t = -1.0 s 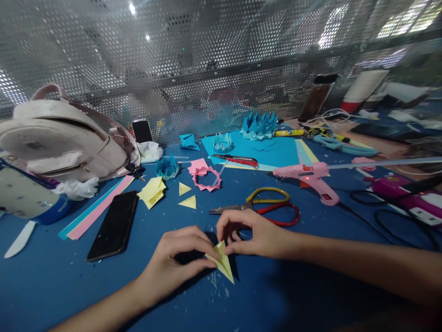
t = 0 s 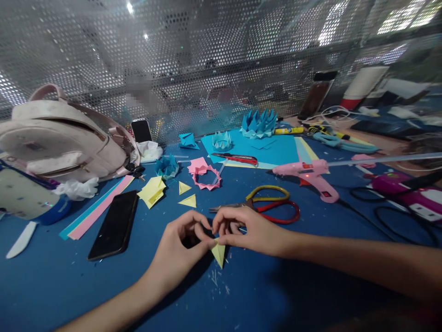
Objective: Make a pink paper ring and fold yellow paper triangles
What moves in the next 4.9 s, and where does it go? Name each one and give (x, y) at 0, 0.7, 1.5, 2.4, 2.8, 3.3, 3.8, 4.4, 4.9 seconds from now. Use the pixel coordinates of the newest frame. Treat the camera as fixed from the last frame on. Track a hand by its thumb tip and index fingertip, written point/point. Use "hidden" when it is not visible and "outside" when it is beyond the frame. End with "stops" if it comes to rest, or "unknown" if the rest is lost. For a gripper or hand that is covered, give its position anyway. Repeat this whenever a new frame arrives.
yellow folded paper triangle: (219, 252) (211, 226) (221, 244) (213, 238) (214, 243) (214, 249) (215, 243) stops
left hand: (217, 239)/(209, 232) (215, 229)/(206, 232) (218, 231)/(213, 237) (207, 227)/(208, 231) (214, 240)/(207, 245) (201, 238)/(206, 243) (208, 264)/(222, 259) stops
right hand: (216, 242)/(216, 236) (211, 238)/(222, 244) (214, 233)/(233, 252) (222, 231)/(217, 236) (221, 234)/(217, 240) (223, 237)/(222, 244) (226, 247)/(226, 248) (219, 244)/(222, 243) (221, 239)/(221, 242)

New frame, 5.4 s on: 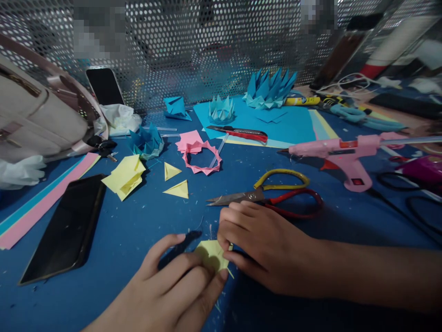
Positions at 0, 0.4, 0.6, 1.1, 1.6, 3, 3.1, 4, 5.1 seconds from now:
left hand: (210, 291)/(231, 278) (211, 288)/(227, 282) (212, 294)/(228, 283) (216, 297)/(225, 290) (210, 319)/(229, 289) outside/(243, 304) (222, 327)/(242, 300) (203, 305)/(226, 277) (201, 310)/(225, 285)
right hand: (226, 248)/(224, 249) (225, 249)/(223, 248) (225, 248)/(223, 248) (225, 250)/(223, 247) (225, 251)/(228, 251) (239, 270)/(253, 255) (237, 270)/(245, 252) (221, 256)/(223, 249) (231, 276)/(232, 260)

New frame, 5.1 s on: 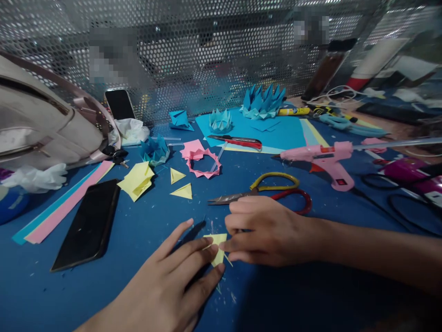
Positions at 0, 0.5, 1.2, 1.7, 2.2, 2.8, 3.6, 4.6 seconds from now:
left hand: (205, 286)/(224, 269) (200, 289)/(223, 277) (209, 255)/(213, 254) (212, 248)/(212, 255) (210, 244)/(208, 250) (214, 241)/(208, 247) (193, 287)/(210, 270) (194, 300)/(219, 264)
right hand: (229, 256)/(231, 249) (225, 244)/(236, 242) (232, 278)/(219, 269) (232, 275)/(218, 266) (236, 278)/(222, 268) (235, 283)/(226, 268) (236, 285)/(222, 274) (236, 282)/(226, 263)

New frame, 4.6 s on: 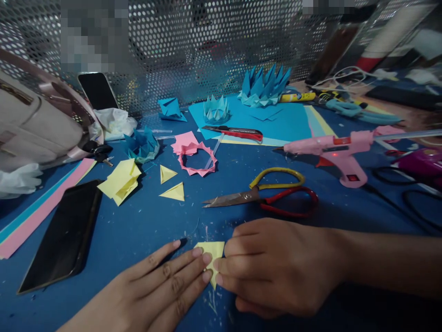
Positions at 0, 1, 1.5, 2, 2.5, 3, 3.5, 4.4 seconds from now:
left hand: (183, 330)/(214, 280) (180, 320)/(210, 282) outside/(208, 280) outside/(210, 279) outside/(213, 281) outside/(214, 283) (187, 316)/(216, 283) (189, 326)/(215, 285)
right hand: (233, 308)/(221, 280) (235, 308)/(235, 285) stops

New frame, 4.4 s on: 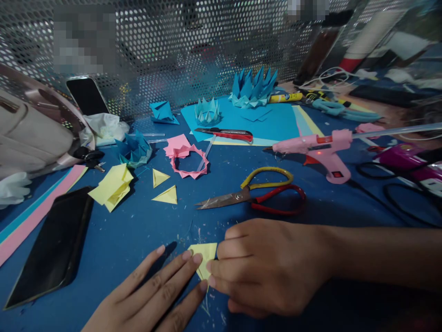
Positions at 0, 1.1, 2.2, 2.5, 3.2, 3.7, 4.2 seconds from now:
left hand: (182, 329)/(207, 286) (177, 322)/(204, 281) outside/(204, 283) outside/(206, 289) (178, 331)/(206, 289) outside/(199, 273) outside/(198, 273)
right hand: (228, 309)/(227, 283) (228, 312)/(224, 285) (225, 309)/(227, 284) (225, 313)/(223, 285) (225, 317)/(215, 287) stops

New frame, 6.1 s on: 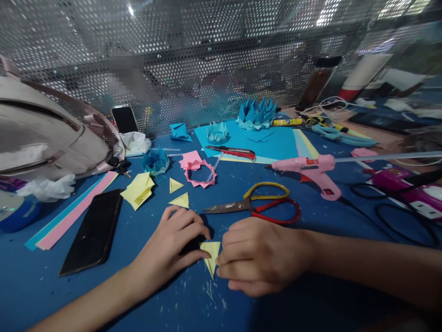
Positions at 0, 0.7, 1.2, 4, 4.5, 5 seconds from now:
yellow folded paper triangle: (211, 255) (213, 255) (213, 223) (212, 225) (214, 220) (214, 221)
left hand: (212, 253)/(210, 241) (216, 245)/(209, 250) (213, 221)/(208, 227) unknown
right hand: (227, 288)/(221, 275) (227, 252)/(226, 251) (215, 237)/(218, 245) (212, 242)/(219, 253) (213, 233)/(220, 246) (212, 237)/(220, 246)

